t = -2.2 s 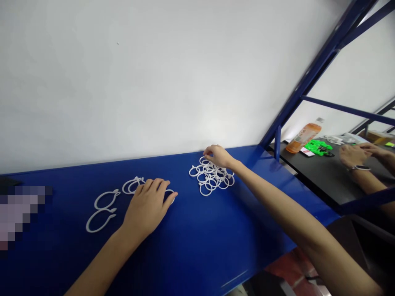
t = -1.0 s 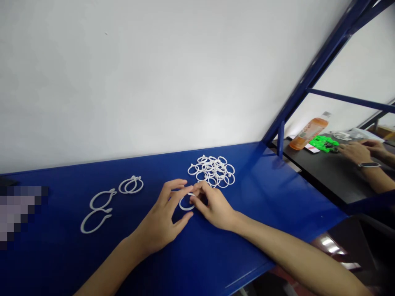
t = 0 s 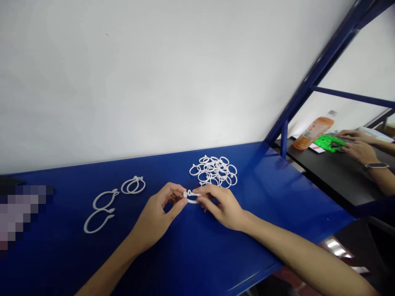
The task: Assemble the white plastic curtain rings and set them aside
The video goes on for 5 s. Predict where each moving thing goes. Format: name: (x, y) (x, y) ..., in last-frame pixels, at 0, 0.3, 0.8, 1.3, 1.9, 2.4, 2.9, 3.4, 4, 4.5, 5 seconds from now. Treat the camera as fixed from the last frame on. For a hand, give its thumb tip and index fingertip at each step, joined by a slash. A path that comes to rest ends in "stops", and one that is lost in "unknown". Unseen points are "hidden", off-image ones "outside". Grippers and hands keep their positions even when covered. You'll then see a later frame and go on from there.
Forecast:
white plastic curtain ring: (193, 197) (193, 214) (192, 229) (194, 208) (195, 198) (221, 157) stops
white plastic curtain ring: (130, 187) (130, 187) (130, 187) (130, 187) (130, 187) (135, 184) (144, 183) (170, 182) (189, 203) (193, 213) (188, 203)
left hand: (186, 198)/(184, 195) (187, 202)/(185, 196) (184, 214)/(188, 212) (190, 203)/(193, 203) (182, 199)/(182, 188) (145, 185)/(135, 186) (147, 187)/(140, 189) (168, 190)/(165, 187) (188, 210)/(190, 191) (195, 218)/(195, 206) (188, 209)/(191, 193)
right hand: (199, 200)/(193, 194) (195, 207)/(191, 206) (194, 226)/(191, 227) (196, 203)/(195, 197) (206, 189)/(200, 193) (226, 155)/(224, 157) (225, 155)/(223, 154) (208, 173)/(204, 166) (196, 206)/(193, 198) (197, 207)/(199, 211) (198, 204)/(194, 201)

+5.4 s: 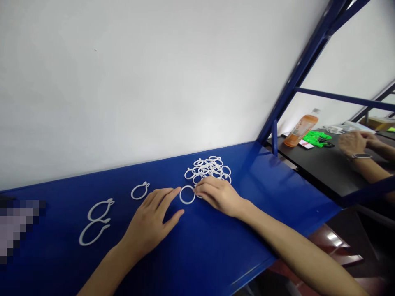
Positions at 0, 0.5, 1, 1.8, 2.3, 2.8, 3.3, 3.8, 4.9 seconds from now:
white plastic curtain ring: (188, 195) (226, 166) (226, 166) hidden hidden hidden hidden hidden hidden
white plastic curtain ring: (139, 192) (139, 192) (142, 193) (174, 205) (178, 210) (173, 206) (175, 204) (232, 174) (232, 174)
left hand: (178, 208)/(181, 189) (149, 192)/(135, 186) (149, 192)/(138, 187) (177, 208)/(173, 197) (180, 212)/(179, 201) (175, 208)/(176, 197) (176, 207)/(179, 195) (177, 204)/(178, 195) (113, 202)/(106, 196)
right hand: (199, 193)/(194, 194) (231, 165)/(230, 166) (230, 163)/(228, 165) (176, 203)/(175, 198) (183, 203)/(183, 205) (180, 206)/(178, 204) (182, 207)/(182, 205) (234, 177)/(234, 178) (230, 174)/(230, 175)

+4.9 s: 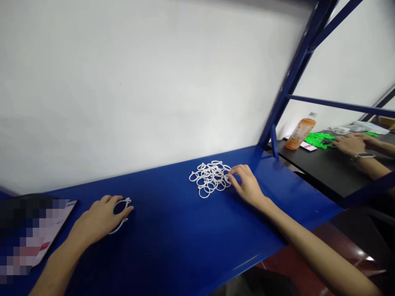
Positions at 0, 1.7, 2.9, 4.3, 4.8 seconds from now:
white plastic curtain ring: (119, 207) (188, 204) (224, 186) hidden hidden
white plastic curtain ring: (115, 225) (115, 225) (115, 213) (140, 208) (171, 208)
left hand: (129, 202)/(123, 198) (188, 211)/(189, 195) (123, 211)/(127, 204) (146, 206)/(146, 197) (176, 207)/(178, 205)
right hand: (228, 176)/(228, 177) (194, 211)/(196, 208) (223, 199)/(224, 193) (202, 193)/(204, 191) (196, 204)/(193, 199)

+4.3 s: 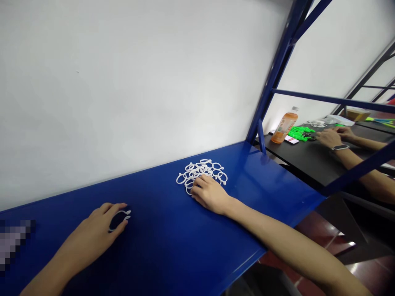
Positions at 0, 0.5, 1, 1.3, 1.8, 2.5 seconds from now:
white plastic curtain ring: (117, 221) (154, 219) (172, 220) (177, 221) (178, 223) (180, 222)
left hand: (127, 217)/(127, 206) (162, 214)/(164, 211) (176, 222)/(179, 216) (179, 229)/(181, 213) (183, 231)/(182, 221) (180, 230)/(179, 210)
right hand: (191, 195)/(193, 193) (184, 210)/(181, 203) (174, 231)/(176, 217) (178, 221)/(179, 217) (177, 226)/(182, 225) (181, 218)/(180, 217)

